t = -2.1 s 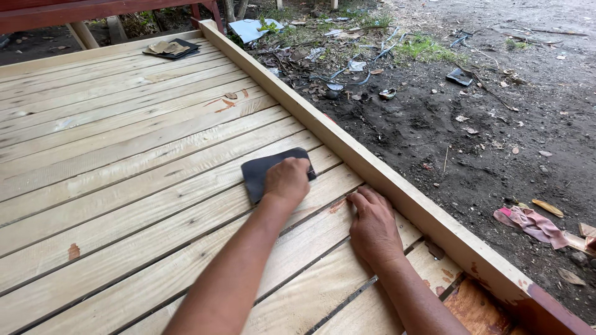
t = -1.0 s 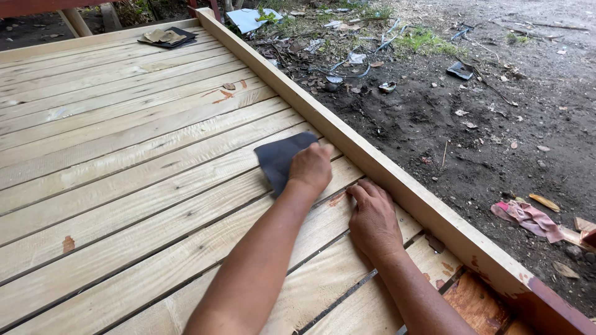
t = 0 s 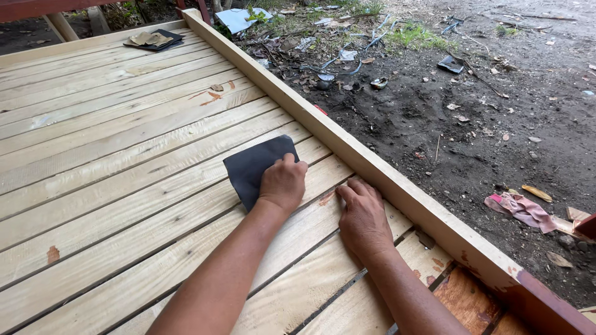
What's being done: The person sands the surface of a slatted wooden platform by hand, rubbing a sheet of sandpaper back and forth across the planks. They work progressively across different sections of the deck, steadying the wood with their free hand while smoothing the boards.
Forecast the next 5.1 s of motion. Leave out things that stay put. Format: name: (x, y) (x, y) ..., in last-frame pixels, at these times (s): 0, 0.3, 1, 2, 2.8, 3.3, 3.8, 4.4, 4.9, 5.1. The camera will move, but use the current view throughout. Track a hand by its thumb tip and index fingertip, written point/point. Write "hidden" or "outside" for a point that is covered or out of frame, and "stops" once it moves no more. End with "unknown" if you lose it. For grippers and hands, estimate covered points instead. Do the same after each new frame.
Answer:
dark gray sandpaper sheet: (261, 170) (293, 153) (277, 158) (164, 234) (242, 206) (255, 195) (244, 205) (285, 182) (175, 238) (242, 201)
left hand: (302, 167)/(303, 171) (328, 146)/(329, 150) (314, 148)/(315, 154) (195, 240)/(204, 234) (272, 210)/(281, 211) (286, 200)/(296, 201) (282, 204)/(290, 206) (324, 177)/(328, 179) (220, 233)/(232, 232) (272, 199)/(280, 200)
right hand: (348, 203)/(339, 187) (349, 202)/(339, 186) (352, 202)/(338, 186) (349, 194)/(336, 179) (350, 192)/(336, 178) (351, 193)/(337, 177) (357, 194)/(347, 171) (360, 192)/(357, 160) (343, 189)/(336, 173) (330, 185)/(331, 167)

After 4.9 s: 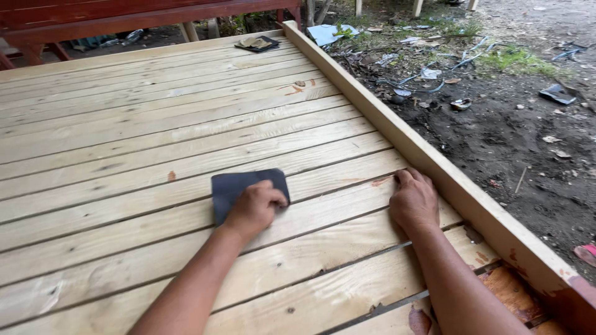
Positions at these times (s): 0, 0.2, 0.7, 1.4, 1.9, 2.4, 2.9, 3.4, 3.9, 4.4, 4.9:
dark gray sandpaper sheet: (249, 194) (306, 177) (195, 205) (137, 228) (33, 260) (8, 267) outside outside stops
left hand: (283, 199)/(292, 201) (331, 181)/(338, 183) (226, 209)/(236, 209) (159, 234)/(170, 236) (66, 268)/(77, 268) (44, 272)/(56, 273) (38, 272)/(51, 272) (2, 285)/(7, 280) stops
right hand: (400, 188)/(396, 173) (388, 181)/(392, 166) (370, 178)/(371, 171) (235, 223)/(238, 216) (218, 230)/(218, 211) (222, 226)/(221, 208) (206, 225)/(208, 210) (79, 268)/(77, 260) (82, 265)/(86, 263) (75, 273)/(66, 270) (80, 268)/(73, 265)

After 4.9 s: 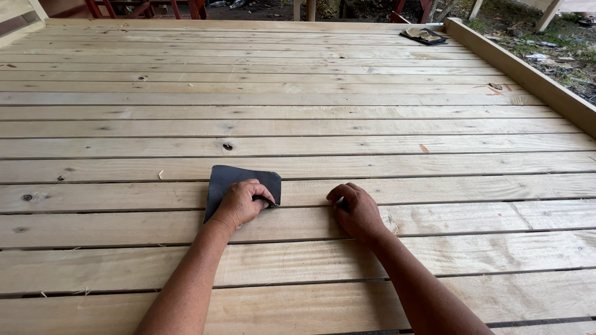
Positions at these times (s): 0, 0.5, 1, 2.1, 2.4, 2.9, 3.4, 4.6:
right hand: (337, 207)/(331, 203) (329, 202)/(330, 208) (328, 200)/(332, 203) (335, 206)/(329, 204) (337, 203)/(338, 203) (368, 186)/(368, 192) (315, 204)/(316, 208) (280, 205)/(283, 208)

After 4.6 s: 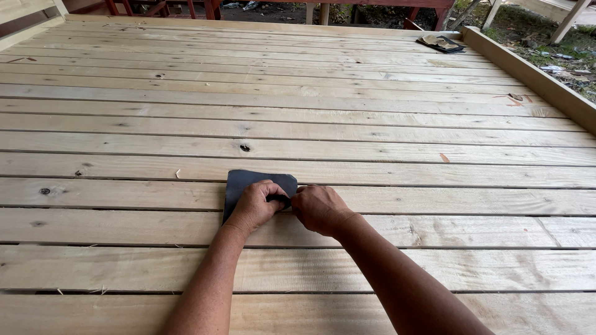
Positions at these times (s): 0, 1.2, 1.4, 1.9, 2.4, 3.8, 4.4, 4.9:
right hand: (296, 209)/(299, 212) (298, 212)/(298, 212) (298, 212)/(300, 215) (294, 214)/(299, 213) (295, 210)/(304, 206) (301, 215)/(306, 204) (304, 217)/(300, 210) (314, 201)/(314, 204)

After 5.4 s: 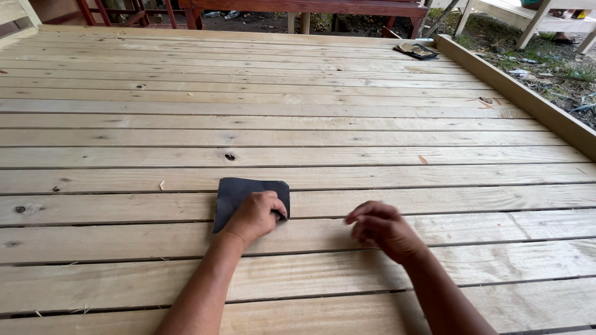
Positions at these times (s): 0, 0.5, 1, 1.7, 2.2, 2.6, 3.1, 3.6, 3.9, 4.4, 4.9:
dark gray sandpaper sheet: (250, 202) (234, 201) (312, 201) (259, 201) (272, 200) (284, 199) (242, 200) (205, 199) (146, 198) (154, 200) (195, 199)
left hand: (276, 214)/(283, 212) (262, 213)/(269, 211) (337, 212)/(344, 213) (287, 211)/(294, 215) (293, 210)/(299, 214) (298, 211)/(306, 210) (256, 212)/(265, 213) (220, 211)/(232, 214) (174, 213)/(187, 213) (181, 212)/(192, 215) (217, 211)/(227, 215)
right hand: (360, 213)/(356, 215) (376, 207)/(368, 212) (391, 199)/(381, 206) (385, 197)/(378, 201) (373, 198)/(365, 199) (334, 199)/(326, 197) (301, 208)/(290, 205) (294, 212)/(290, 213) (299, 210)/(293, 210) (301, 208)/(293, 210) (315, 200)/(302, 205)

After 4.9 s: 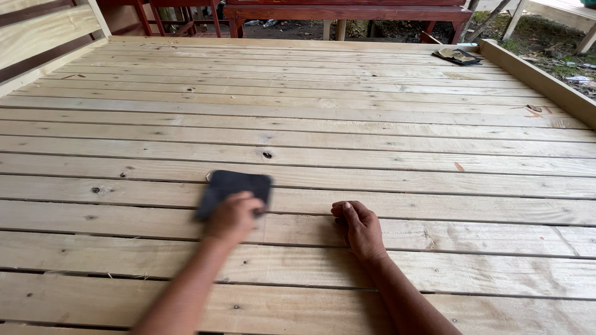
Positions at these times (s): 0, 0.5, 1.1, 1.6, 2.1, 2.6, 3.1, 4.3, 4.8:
dark gray sandpaper sheet: (235, 195) (289, 198) (269, 195) (260, 195) (273, 195) (197, 193) (228, 202) (240, 174) (279, 172)
left hand: (254, 207)/(262, 211) (302, 207)/(312, 211) (285, 211)/(291, 212) (274, 209)/(279, 213) (290, 208)/(299, 208) (219, 204)/(230, 205) (259, 213)/(259, 199) (261, 183)/(271, 184) (294, 184)/(302, 188)
right hand: (346, 203)/(333, 207) (347, 202)/(334, 208) (342, 202)/(331, 208) (338, 203)/(329, 209) (341, 204)/(329, 211) (318, 219)/(307, 219) (363, 211)/(364, 203) (357, 215)/(355, 198) (358, 215)/(356, 198)

